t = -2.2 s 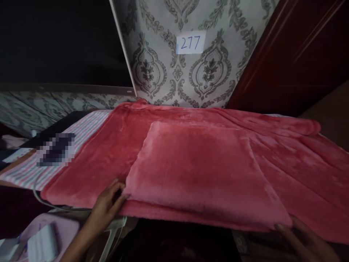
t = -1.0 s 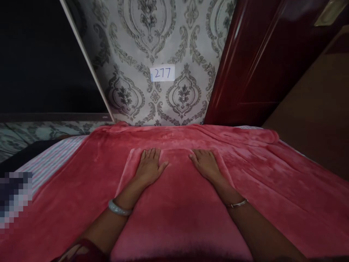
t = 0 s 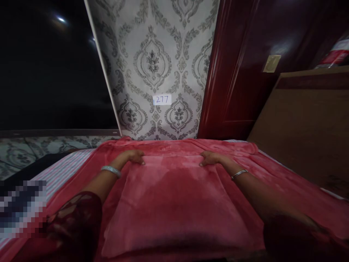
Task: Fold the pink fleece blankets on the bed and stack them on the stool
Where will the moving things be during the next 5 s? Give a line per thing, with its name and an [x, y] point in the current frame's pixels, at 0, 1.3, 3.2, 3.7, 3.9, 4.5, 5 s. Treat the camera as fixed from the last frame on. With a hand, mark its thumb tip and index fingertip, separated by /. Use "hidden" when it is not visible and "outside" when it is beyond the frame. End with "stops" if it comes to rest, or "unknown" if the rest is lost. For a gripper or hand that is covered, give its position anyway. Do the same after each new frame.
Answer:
folded pink fleece blanket: [174, 195] [172, 186] stops
left hand: [148, 167]/[143, 163] [148, 164]/[150, 155] unknown
right hand: [202, 165]/[198, 159] [193, 166]/[191, 154] [198, 159]/[200, 157] [198, 162]/[200, 159] [198, 162]/[200, 159] [187, 194]/[186, 176] [189, 198]/[187, 181]

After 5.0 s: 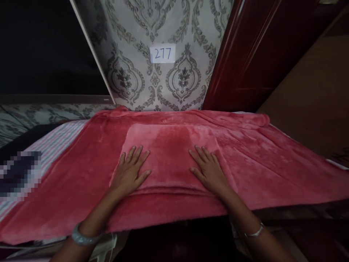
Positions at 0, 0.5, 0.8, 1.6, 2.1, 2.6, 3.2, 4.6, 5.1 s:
folded pink fleece blanket: [171, 156] [172, 156] [171, 156] [168, 82] [169, 149] [172, 150] [172, 155] [171, 151] [169, 151]
left hand: [149, 169]/[149, 152] [129, 187]/[135, 170] [121, 182]/[134, 166] [61, 33]/[69, 21] [120, 181]/[129, 175] [161, 137]/[160, 123] [171, 139]/[167, 130] [148, 126]/[146, 132] [139, 126]/[138, 131]
right hand: [190, 166]/[188, 151] [214, 190]/[208, 170] [221, 185]/[210, 166] [267, 45]/[264, 26] [221, 173]/[211, 168] [188, 129]/[185, 116] [176, 136]/[176, 129] unknown

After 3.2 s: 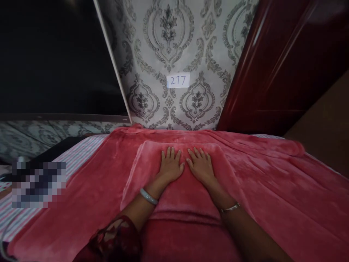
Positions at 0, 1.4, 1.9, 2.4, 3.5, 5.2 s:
folded pink fleece blanket: [183, 180] [183, 175] stops
left hand: [183, 162]/[179, 151] [161, 145]/[158, 150] [152, 144]/[151, 148] [145, 144]/[143, 146] [182, 184]/[177, 165] [146, 140]/[148, 137]

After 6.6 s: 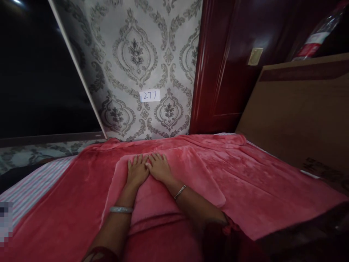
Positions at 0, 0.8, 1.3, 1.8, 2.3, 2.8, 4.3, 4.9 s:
left hand: [148, 165]/[148, 157] [151, 164]/[149, 156] [151, 163]/[149, 156] [162, 171]/[160, 161] [172, 195]/[169, 177] [134, 216]/[128, 196] [132, 224]/[139, 206] [128, 192]/[135, 179]
right hand: [146, 162]/[148, 155] [189, 156]/[191, 150] [181, 180]/[183, 167] [195, 178]/[195, 165] [180, 189]/[178, 173] [181, 189]/[179, 174] [150, 173]/[150, 160] [177, 151]/[177, 144]

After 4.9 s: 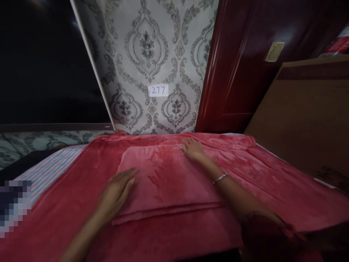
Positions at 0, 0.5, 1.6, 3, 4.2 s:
left hand: [132, 181]/[139, 171] [156, 154]/[154, 148] [152, 149]/[146, 146] [198, 193]/[189, 174] [152, 160]/[148, 152]
right hand: [181, 147]/[182, 141] [168, 152]/[168, 147] [188, 146]/[186, 144] [186, 153]/[185, 148] [155, 158]/[156, 150]

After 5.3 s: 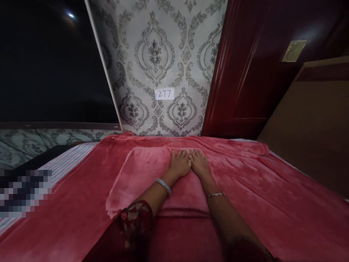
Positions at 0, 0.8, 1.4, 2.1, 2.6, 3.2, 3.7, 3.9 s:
left hand: [191, 159]/[191, 153] [146, 173]/[145, 159] [117, 205]/[119, 189] [115, 217]/[112, 212] [116, 206]/[113, 207] [112, 212]/[108, 196] [108, 211]/[119, 199] [111, 212]/[118, 201]
right hand: [191, 156]/[189, 151] [187, 164]/[187, 155] [202, 190]/[200, 177] [225, 206]/[227, 205] [225, 199]/[228, 201] [224, 207]/[225, 200] [221, 209]/[222, 206] [222, 207]/[222, 204]

